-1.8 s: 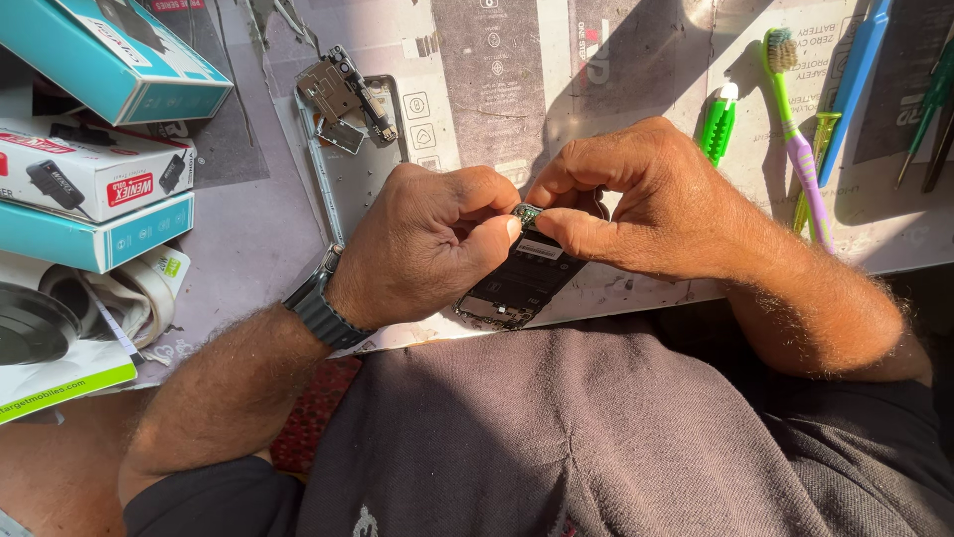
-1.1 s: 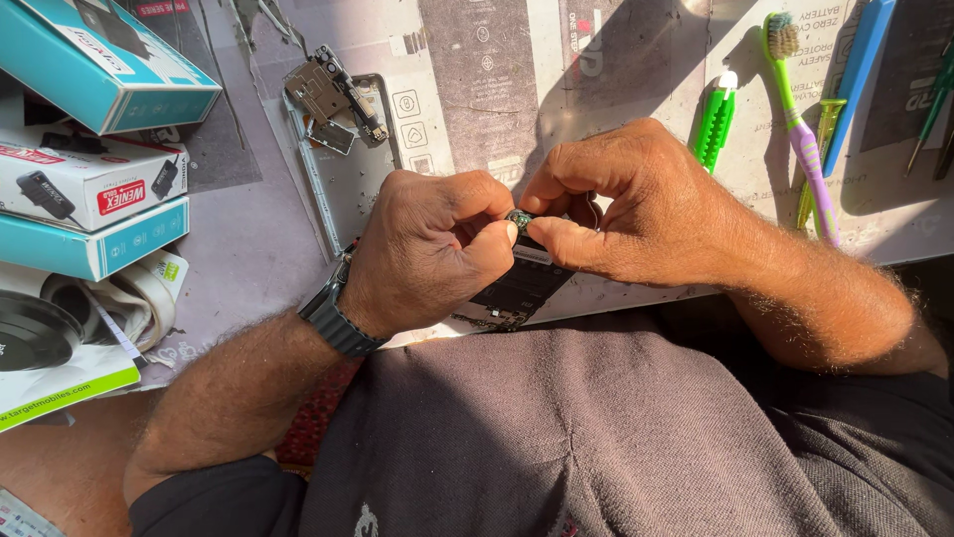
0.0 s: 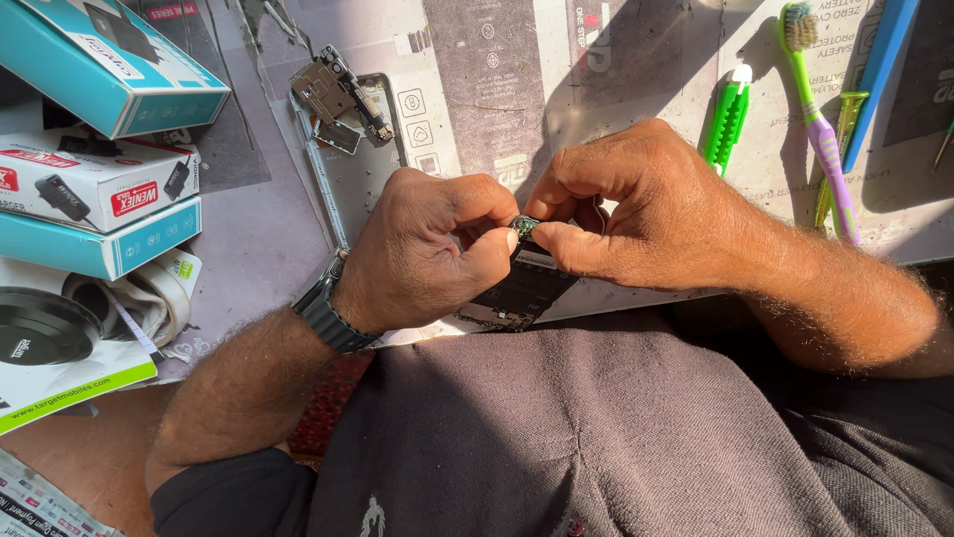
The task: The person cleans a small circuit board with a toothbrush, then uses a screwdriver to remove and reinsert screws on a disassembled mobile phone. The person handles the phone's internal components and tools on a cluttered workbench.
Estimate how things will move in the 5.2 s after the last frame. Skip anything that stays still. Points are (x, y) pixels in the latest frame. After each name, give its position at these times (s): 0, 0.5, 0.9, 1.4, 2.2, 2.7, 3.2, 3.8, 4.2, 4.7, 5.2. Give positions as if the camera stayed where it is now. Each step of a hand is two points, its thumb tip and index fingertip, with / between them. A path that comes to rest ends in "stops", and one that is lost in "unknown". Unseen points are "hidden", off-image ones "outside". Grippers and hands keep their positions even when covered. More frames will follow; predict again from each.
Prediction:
opened black mobile phone: (525, 276) (528, 276) (526, 279) (528, 278) (530, 280) (529, 281) (529, 281) (522, 279) (512, 284) (518, 283) (506, 291)
right hand: (541, 237)/(536, 219) (540, 244)/(543, 224) (542, 244)/(540, 224) (541, 243)/(540, 225) (538, 246)/(544, 231) (541, 245)/(543, 229) (541, 245)/(543, 227) (571, 247)/(536, 222) (559, 253)/(530, 221) (530, 249)/(539, 235) (523, 258)/(539, 241)

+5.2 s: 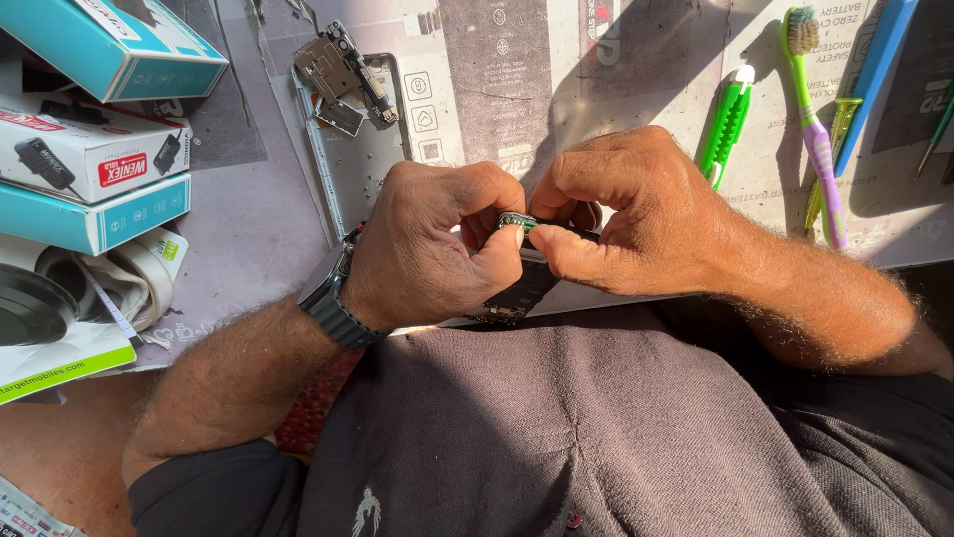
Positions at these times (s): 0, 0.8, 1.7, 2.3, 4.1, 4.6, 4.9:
opened black mobile phone: (519, 273) (502, 230) (566, 200) (519, 144) (594, 120) stops
small black speaker module: hidden hidden hidden (365, 247) (354, 253) (354, 238) (340, 216)
left hand: (512, 230)/(513, 226) (503, 179)/(505, 172) (484, 293)/(504, 162) (534, 205)/(527, 127) unknown
right hand: (537, 240)/(552, 225) (540, 167)/(547, 155) (710, 156)/(696, 176) (640, 220)/(621, 210) (405, 192)/(404, 183) (402, 183)/(392, 180) (407, 168)/(392, 152)

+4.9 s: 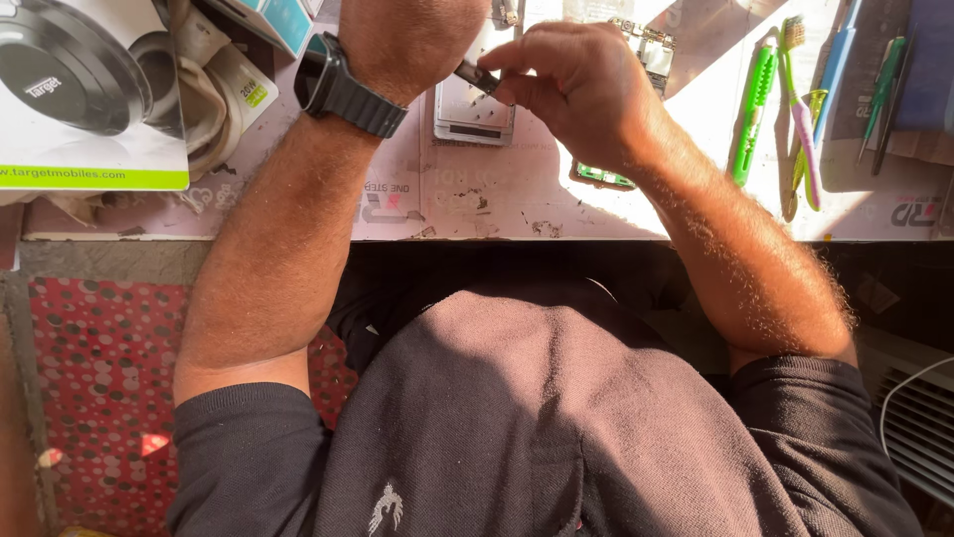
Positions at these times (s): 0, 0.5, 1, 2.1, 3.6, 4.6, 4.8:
small black speaker module: (475, 76) (517, 35) (542, 29) (554, 47) (606, 56) (633, 84) (636, 88)
right hand: (503, 85)/(494, 69) (531, 45)/(525, 31) (543, 40)/(540, 25) (546, 47)/(549, 27) (617, 62)/(599, 60) (622, 117)/(625, 86) (618, 122)/(634, 84)

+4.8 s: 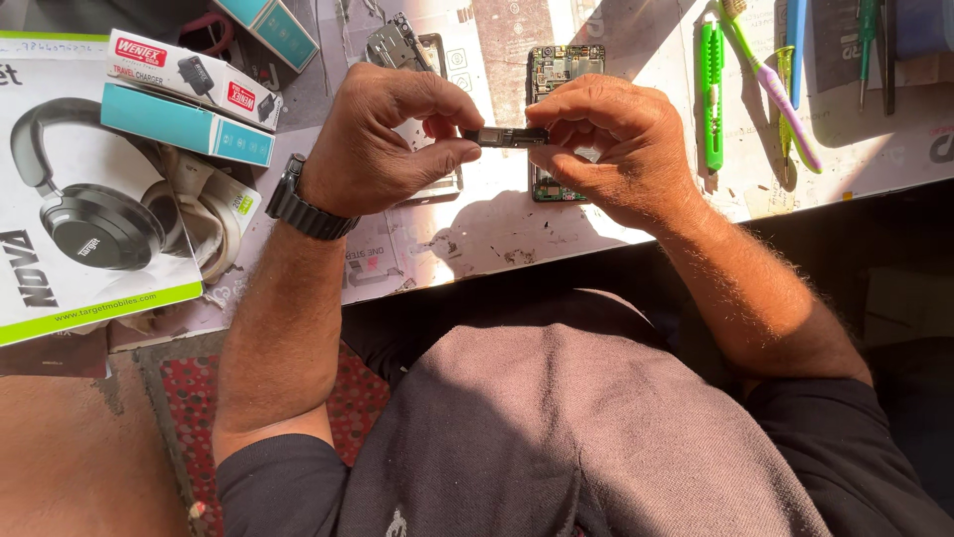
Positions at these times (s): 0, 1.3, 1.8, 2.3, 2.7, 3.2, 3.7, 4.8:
opened black mobile phone: (566, 124) (566, 124) (566, 124) (566, 124) (566, 124) (551, 117) (562, 126) (545, 110)
small black speaker module: (505, 137) (562, 191) (562, 196) (562, 195) (561, 194) (553, 186) (557, 187) (545, 171)
left hand: (479, 149)/(476, 127) (513, 186)/(512, 192) (520, 210)/(524, 204) (533, 210)/(540, 198) (537, 205)/(533, 203) (538, 198)/(523, 204) (522, 194)/(512, 206) (535, 186)/(519, 193)
right hand: (533, 153)/(532, 118) (597, 213)/(596, 186) (587, 207)/(587, 182) (585, 207)/(595, 189) (581, 207)/(590, 194) (571, 65)/(578, 38) unknown

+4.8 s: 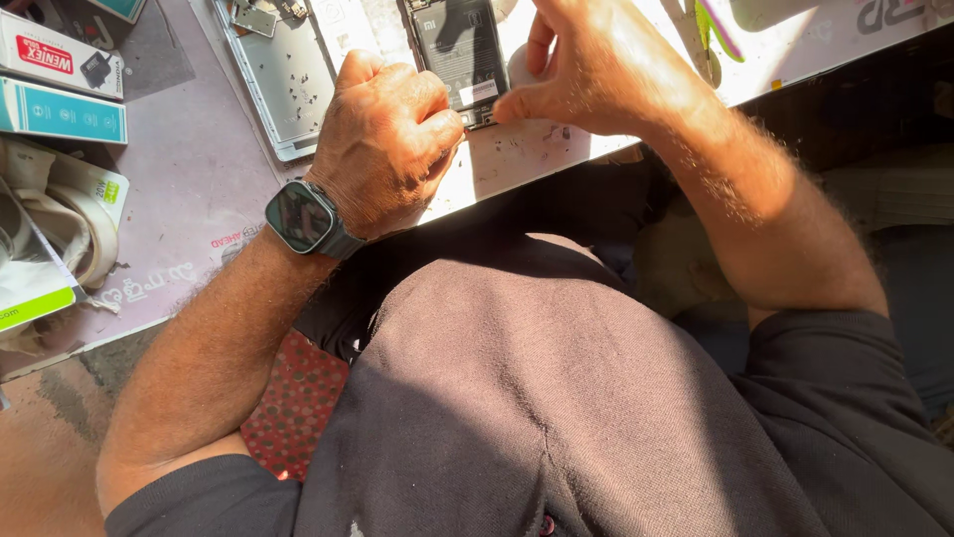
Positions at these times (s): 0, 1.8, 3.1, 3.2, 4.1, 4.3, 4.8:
small black speaker module: (474, 118) (499, 120) stops
yellow-green screwdriver: (704, 25) hidden (266, 72) (245, 72) (246, 39) outside outside
left hand: (458, 136)/(441, 147) (481, 122)/(468, 133) unknown

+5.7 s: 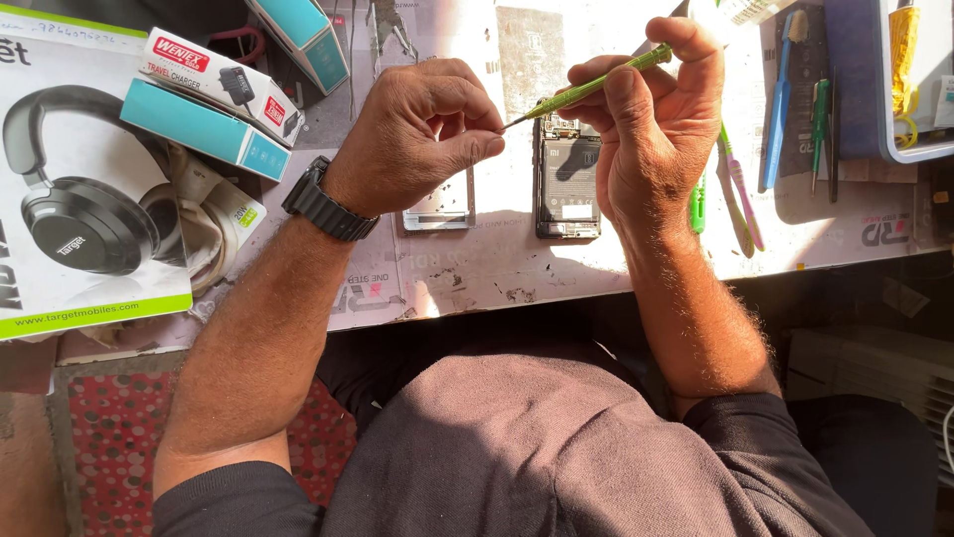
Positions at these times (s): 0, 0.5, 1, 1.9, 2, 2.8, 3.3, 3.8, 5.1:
yellow-green screwdriver: (592, 87) (592, 113) (592, 126) (678, 238) (672, 239) (660, 235) (651, 235) stops
left hand: (503, 146)/(500, 139) (507, 150)/(491, 150) (511, 153)/(491, 152) (548, 262)/(556, 246) (547, 264)/(553, 248) (550, 260)/(562, 247) (548, 253)/(561, 247) (550, 256)/(553, 246) (541, 252)/(549, 245)
right hand: (624, 74)/(654, 32) (616, 113)/(664, 69) (608, 124)/(658, 82) (690, 247)/(739, 221) (683, 248)/(730, 224) (664, 243)/(702, 218) (631, 239)/(670, 212) (620, 234)/(656, 207) (622, 244)/(646, 216)

